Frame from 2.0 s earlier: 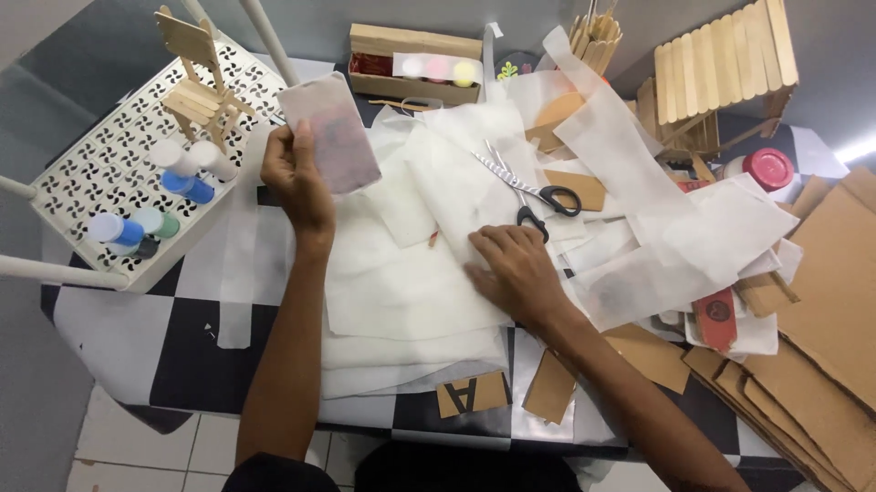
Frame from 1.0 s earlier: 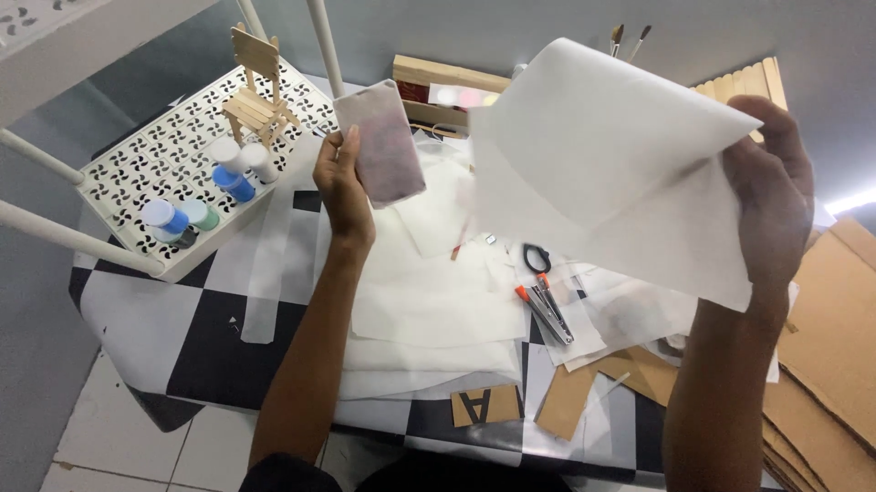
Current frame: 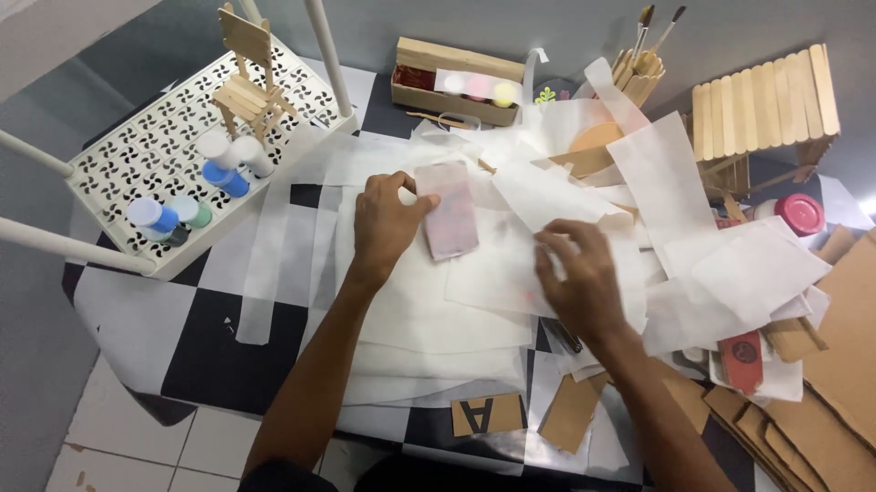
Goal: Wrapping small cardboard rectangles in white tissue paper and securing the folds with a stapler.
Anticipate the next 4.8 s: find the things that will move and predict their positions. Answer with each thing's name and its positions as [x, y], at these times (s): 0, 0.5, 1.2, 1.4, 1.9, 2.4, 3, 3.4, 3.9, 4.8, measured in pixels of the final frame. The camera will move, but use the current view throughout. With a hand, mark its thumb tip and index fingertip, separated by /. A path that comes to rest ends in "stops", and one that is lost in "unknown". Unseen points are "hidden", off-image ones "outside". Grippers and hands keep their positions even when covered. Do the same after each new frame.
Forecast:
tissue-wrapped pinkish cardboard rectangle: [448, 210] [422, 157] [519, 236] [523, 232] [514, 238] [429, 182] [570, 207] [600, 237] [614, 222] [580, 266]
large white tissue sheet: [534, 260] [549, 239] [609, 225] [609, 225] [609, 225] [609, 225] [609, 225] [609, 225] [564, 246] [526, 287]
small white tissue piece: [444, 150] [448, 108] [496, 200] [499, 199] [489, 200] [471, 156] [459, 206] [408, 230] stops
left hand: [434, 201]/[417, 196] [416, 158]/[395, 134] [514, 224]/[482, 167] [514, 204]/[524, 211] [510, 206]/[510, 191] [414, 160]/[401, 144] [438, 172]/[424, 166] [481, 220]/[477, 183] [489, 242]/[501, 182] [471, 189]/[478, 190]
right hand: [542, 249]/[535, 241] [545, 275]/[529, 255] [535, 257]/[551, 238] [538, 249]/[550, 242] [535, 252]/[541, 254] [607, 214]/[611, 209] [572, 237]/[576, 227] [618, 239]/[608, 241] [636, 222]/[612, 217] [602, 256]/[592, 269]

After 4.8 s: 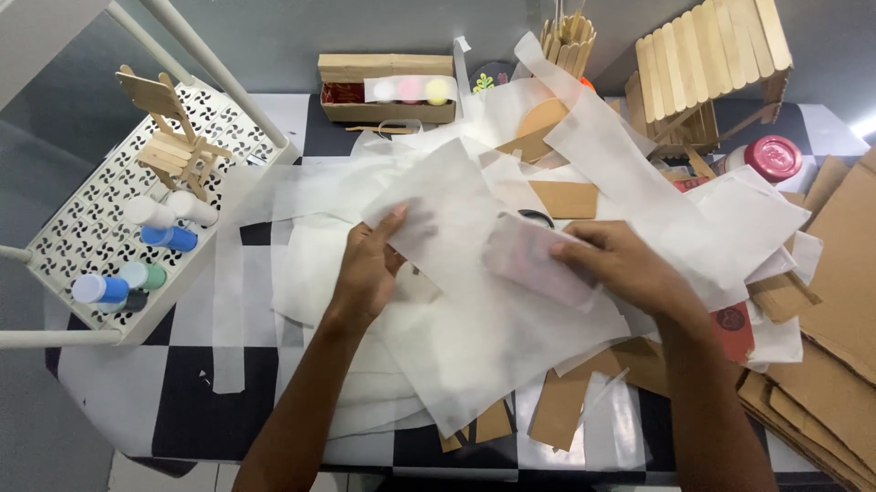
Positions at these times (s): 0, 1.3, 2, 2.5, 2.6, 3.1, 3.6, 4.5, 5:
tissue-wrapped pinkish cardboard rectangle: [539, 261] [480, 252] [474, 247] [474, 249] [472, 253] [468, 258] [466, 256] [581, 217] [611, 226]
large white tissue sheet: [472, 301] [472, 324] [476, 319] [475, 320] [474, 324] [470, 328] [467, 327] [534, 290] [640, 282]
left hand: [406, 205]/[419, 202] [453, 234]/[465, 221] [459, 238]/[452, 220] [456, 239]/[451, 220] [458, 243]/[453, 219] [448, 241]/[462, 231] [448, 240]/[457, 231] [606, 327]/[597, 211] [733, 336]/[631, 202]
right hand: [558, 247]/[553, 261] [492, 252]/[506, 221] [488, 249]/[520, 211] [504, 249]/[509, 238] [504, 250]/[506, 241] [500, 252]/[500, 246] [488, 259]/[495, 245] [546, 297]/[568, 245] [611, 233]/[601, 216]

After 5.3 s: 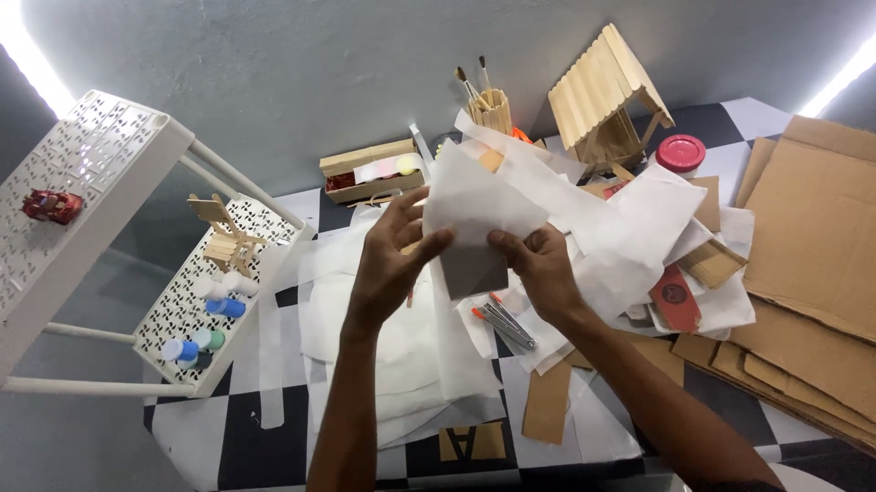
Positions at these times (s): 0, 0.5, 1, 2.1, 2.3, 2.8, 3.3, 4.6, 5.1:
tissue-wrapped pinkish cardboard rectangle: [475, 253] [478, 221] [438, 254] [441, 266] [442, 268] [441, 264] [444, 274] [417, 272] [376, 273]
large white tissue sheet: [465, 260] [471, 299] [449, 309] [447, 316] [446, 318] [447, 312] [448, 324] [432, 321] [402, 319]
metal stapler with orange tips: [505, 323] [505, 323] [505, 323] [505, 323] [505, 323] [505, 323] [505, 323] [505, 323] [491, 306]
left hand: [457, 239]/[429, 187] [442, 227]/[440, 229] [424, 236]/[419, 243] [428, 249]/[431, 254] [429, 252]/[430, 256] [428, 251]/[434, 260] [440, 269]/[445, 267] [399, 261]/[396, 249] [354, 252]/[349, 245]
right hand: [494, 232]/[488, 224] [502, 223]/[509, 197] [468, 249]/[467, 242] [456, 265]/[459, 254] [455, 272]/[458, 255] [463, 251]/[491, 201] [471, 251]/[463, 244] [440, 244]/[440, 220] [478, 321]/[492, 294]

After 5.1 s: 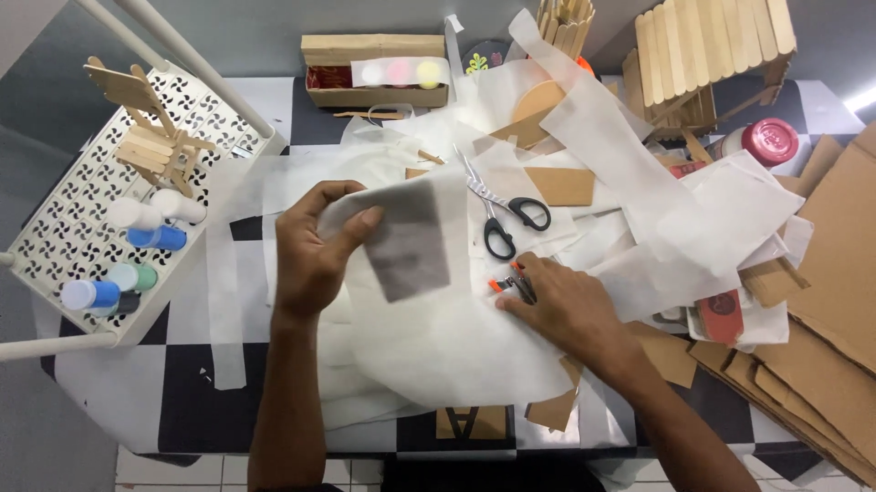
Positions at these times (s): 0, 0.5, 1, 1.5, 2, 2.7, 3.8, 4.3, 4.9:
tissue-wrapped pinkish cardboard rectangle: [405, 243] [423, 250] [456, 262] [465, 273] [464, 261] [423, 231] [457, 241] [456, 244] [467, 253]
large white tissue sheet: [438, 312] [436, 317] [460, 321] [474, 335] [472, 329] [455, 301] [473, 303] [472, 306] [481, 304]
metal stapler with orange tips: [517, 284] [523, 280] [592, 171] [482, 170] [502, 161] [477, 201] [530, 193] [511, 202] [532, 189]
left hand: [377, 211]/[368, 198] [398, 217]/[394, 200] [438, 245]/[433, 226] [454, 247]/[450, 235] [446, 238]/[442, 223] [418, 222]/[411, 214] [438, 234]/[434, 225] [440, 234]/[433, 222] [445, 242]/[439, 225]
right hand: [503, 302]/[518, 268] [522, 303]/[528, 261] [597, 198]/[600, 146] [482, 172]/[470, 145] [503, 182]/[502, 145] [500, 230]/[484, 161] [544, 170]/[512, 141] [526, 194]/[530, 236] [526, 216]/[530, 145]

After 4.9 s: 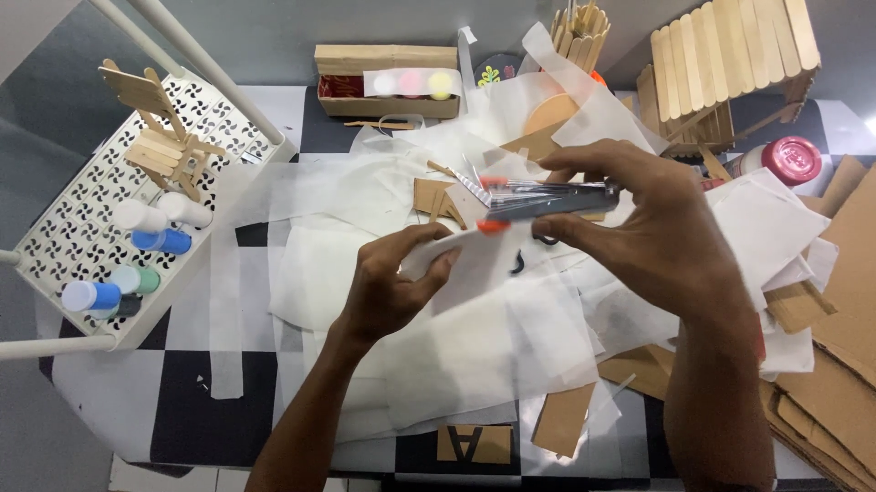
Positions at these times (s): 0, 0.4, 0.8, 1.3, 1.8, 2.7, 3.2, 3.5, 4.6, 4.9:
tissue-wrapped pinkish cardboard rectangle: [475, 267] [485, 277] [484, 291] [492, 309] [498, 314] [482, 301] [479, 308] [476, 311] [429, 255] [432, 253]
large white tissue sheet: [489, 321] [493, 324] [494, 327] [490, 336] [491, 337] [479, 330] [481, 335] [479, 338] [460, 317] [457, 320]
metal stapler with orange tips: [547, 201] [537, 225] [525, 234] [513, 216] [513, 216] [509, 220] [496, 220] [491, 219] [494, 245] [491, 251]
left hand: [452, 255]/[448, 237] [463, 266]/[461, 255] [470, 277]/[467, 257] [484, 281]/[480, 268] [489, 278]/[483, 272] [482, 278]/[475, 261] [498, 284]/[461, 252] [484, 271]/[458, 256] [462, 260]/[438, 221] [466, 264]/[438, 215]
right hand: [538, 230]/[544, 157] [532, 251]/[529, 202] [519, 256]/[511, 215] [509, 215]/[504, 200] [505, 206]/[510, 204] [508, 225]/[502, 197] [489, 224]/[491, 191] [482, 224]/[487, 194] [486, 261]/[483, 237] [498, 269]/[479, 238]

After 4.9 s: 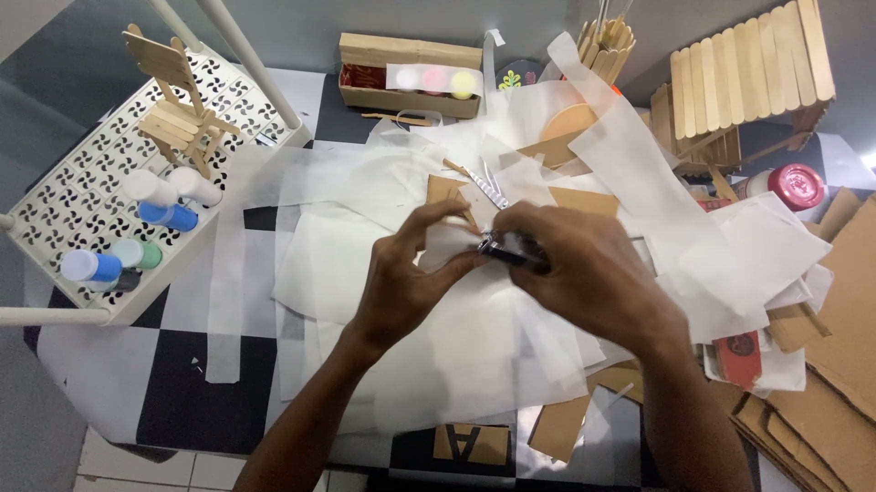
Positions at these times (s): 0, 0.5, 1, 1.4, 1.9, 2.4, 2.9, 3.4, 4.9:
tissue-wrapped pinkish cardboard rectangle: [452, 246] [580, 212] [627, 225] [586, 185] [558, 210] [557, 209] [560, 138] [499, 173] [500, 178]
large white tissue sheet: [472, 314] [533, 238] [579, 247] [585, 216] [553, 217] [556, 213] [567, 133] [496, 173] [509, 195]
metal stapler with orange tips: [509, 249] [722, 167] [793, 169] [767, 158] [719, 188] [706, 172] [735, 58] [659, 60] [557, 292]
left hand: [485, 259]/[462, 209] [433, 224]/[425, 199] [448, 237]/[435, 216] [492, 277]/[491, 251] [492, 269]/[474, 248] [497, 262]/[489, 259] [505, 198]/[490, 206] [492, 231]/[461, 236] [495, 232]/[484, 221]
right hand: [515, 267]/[499, 235] [661, 186]/[707, 141] [731, 187]/[767, 135] [679, 165]/[766, 126] [632, 218]/[707, 165] [635, 207]/[684, 151] [655, 122]/[723, 25] [609, 77]/[643, 52] [527, 252]/[537, 255]

